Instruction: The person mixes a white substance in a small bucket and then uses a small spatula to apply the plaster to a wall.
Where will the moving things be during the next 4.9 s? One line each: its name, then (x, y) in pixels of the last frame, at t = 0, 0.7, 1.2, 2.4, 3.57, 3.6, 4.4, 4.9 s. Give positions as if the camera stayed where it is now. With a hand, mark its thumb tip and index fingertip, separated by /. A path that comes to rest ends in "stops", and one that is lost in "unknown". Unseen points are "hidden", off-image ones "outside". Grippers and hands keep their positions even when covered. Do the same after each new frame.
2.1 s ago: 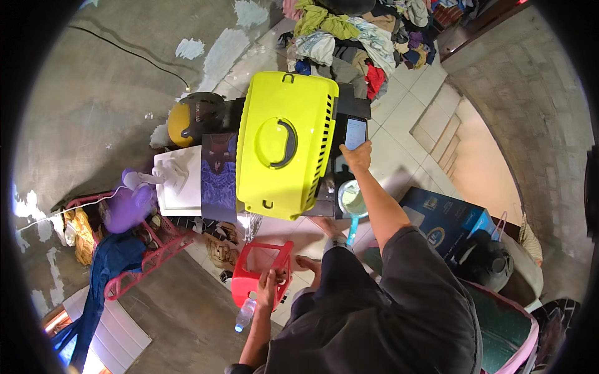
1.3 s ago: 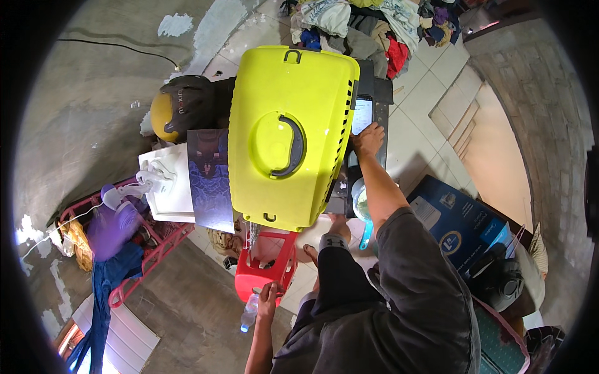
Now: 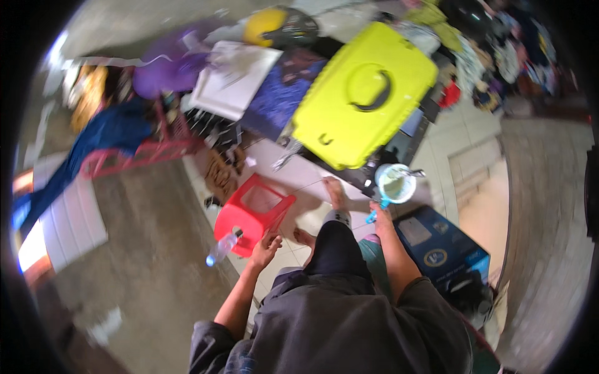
small blue plaster bucket with handle: (395, 184) (326, 202) (201, 293) (240, 245) (228, 249) stops
small spatula with black handle: (410, 173) (308, 194) (183, 292) (225, 245) (213, 250) stops
clear plastic water bottle: (224, 247) (224, 247) hidden (226, 232) (236, 262) (237, 262) (261, 249) (273, 242)
blue bottle cap: (211, 261) (211, 261) hidden (224, 230) (224, 268) (224, 270) (208, 264) hidden
left hand: (279, 237)/(279, 237) (287, 272)/(289, 264) (215, 301)/(224, 289) (253, 250)/(262, 249) (256, 248)/(230, 256) (255, 247)/(232, 256) (266, 245)/(258, 249) (265, 236)/(267, 240)
right hand: (372, 204)/(374, 204) (348, 231)/(352, 226) (241, 305)/(240, 296) (229, 231)/(222, 223) (231, 269)/(224, 260) (231, 271)/(224, 262) (210, 259)/(209, 263) (222, 238)/(226, 235)

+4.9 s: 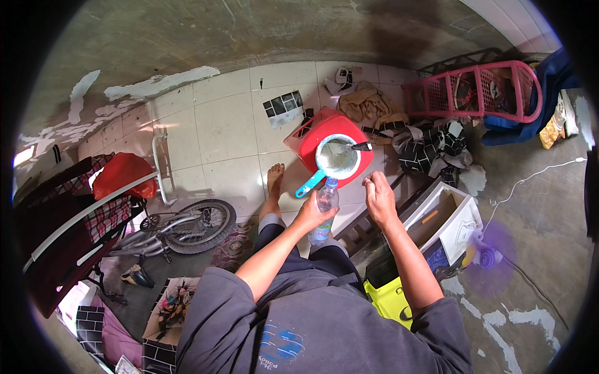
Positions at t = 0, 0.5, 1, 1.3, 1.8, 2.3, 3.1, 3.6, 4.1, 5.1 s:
small blue plaster bucket with handle: (338, 157) (338, 157) (338, 157) (338, 157) (338, 157) (338, 157) (338, 157) (338, 157) (338, 157) (325, 159)
small spatula with black handle: (354, 148) (354, 148) (354, 148) (354, 148) (354, 148) (354, 148) (354, 148) (354, 148) (354, 148) (340, 147)
clear plastic water bottle: (324, 211) (326, 212) (326, 212) (326, 212) (327, 209) (331, 207) (345, 217) (356, 216) (354, 213) (361, 166)
blue bottle cap: hidden hidden hidden hidden hidden (368, 188) (366, 210) (376, 210) (369, 211) (370, 171)
left hand: (337, 209)/(322, 196) (338, 207)/(322, 196) (340, 206)/(322, 195) (340, 206)/(323, 197) (341, 204)/(325, 196) (345, 211)/(332, 194) (346, 233)/(345, 205) (355, 232)/(355, 203) (352, 226)/(354, 198) (310, 184)/(299, 185)
right hand: (369, 180)/(368, 182) (365, 182)/(367, 182) (366, 185)/(367, 186) (366, 186)/(367, 186) (367, 188)/(368, 189) (366, 190)/(363, 176) (360, 219)/(363, 203) (367, 208)/(381, 204) (366, 214)/(379, 211) (368, 175)/(377, 168)

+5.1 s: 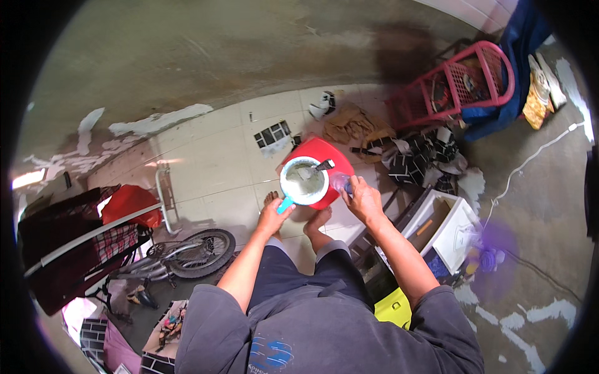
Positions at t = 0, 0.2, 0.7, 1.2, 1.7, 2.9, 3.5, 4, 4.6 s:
small blue plaster bucket with handle: (304, 181) (290, 187) (261, 189) (237, 192) (248, 185) (207, 202) (207, 219) (203, 225) (216, 216)
small spatula with black handle: (316, 168) (303, 172) (272, 168) (245, 171) (255, 162) (217, 176) (203, 204) (213, 200) (226, 210)
clear plastic water bottle: (342, 184) (336, 182) (330, 181) (316, 179) (316, 177) (307, 192) stops
blue bottle cap: (349, 188) (345, 183) hidden hidden hidden (303, 205) (303, 205) (303, 205) hidden
left hand: (293, 206)/(284, 208) (284, 217)/(276, 221) (262, 226)/(255, 231) (240, 229)/(235, 235) (250, 222)/(245, 230) (221, 247)/(217, 248) (227, 256)/(226, 258) (225, 261)/(227, 266) (233, 252)/(235, 258)
right hand: (344, 191)/(353, 183) (340, 185)/(350, 176) (340, 180)/(347, 171) (330, 179)/(336, 169) (323, 181)/(330, 166) (218, 196)/(214, 186) (201, 224)/(198, 208) (225, 220)/(232, 212) (232, 224)/(226, 211)

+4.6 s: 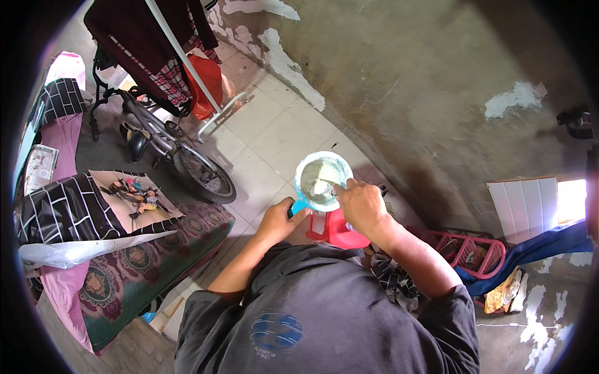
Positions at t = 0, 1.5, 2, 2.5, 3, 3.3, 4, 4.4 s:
small blue plaster bucket with handle: (323, 181) (356, 176) (364, 175) (358, 183) (358, 187) (361, 188) stops
small spatula with black handle: (328, 185) (361, 182) (375, 175) (355, 195) (371, 188) (358, 194) (370, 179) (364, 192)
left hand: (309, 211)/(294, 214) (334, 203)/(320, 200) (343, 202)/(325, 199) (335, 203)/(320, 208) (336, 203)/(319, 210) (337, 203)/(320, 208) (340, 197)/(321, 198) (341, 198)/(323, 202)
right hand: (340, 198)/(341, 188) (363, 209)/(369, 209) (378, 202)/(381, 194) (366, 197)/(360, 200) (379, 202)/(381, 200) (359, 217)/(358, 204) (368, 204)/(369, 190) (364, 216)/(368, 206)

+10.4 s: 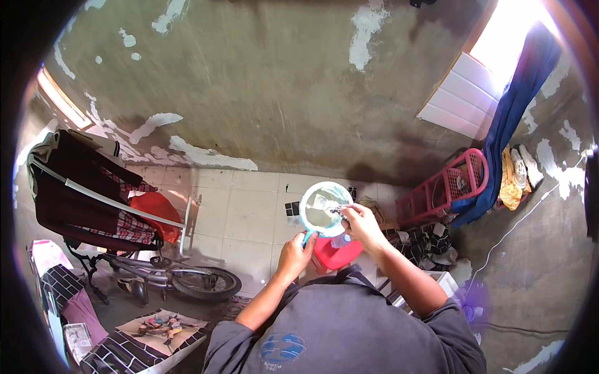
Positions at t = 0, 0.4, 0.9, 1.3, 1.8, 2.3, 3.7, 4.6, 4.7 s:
small spatula with black handle: (330, 207) (332, 219) (330, 213) (331, 204) (329, 204) (330, 202) (328, 217) stops
left hand: (317, 235)/(306, 245) (319, 235)/(308, 244) (316, 232)/(302, 245) (318, 234)/(305, 246) (309, 229)/(297, 242) (315, 229)/(302, 240) (305, 234)/(301, 244) (314, 234)/(308, 245) (312, 234)/(305, 246)
right hand: (343, 211)/(339, 211) (335, 236)/(334, 227) (337, 226)/(334, 211) (334, 222)/(333, 205) (344, 222)/(337, 209) (340, 219)/(335, 203) (342, 221)/(339, 222) (340, 233)/(334, 217) (344, 231)/(338, 214)

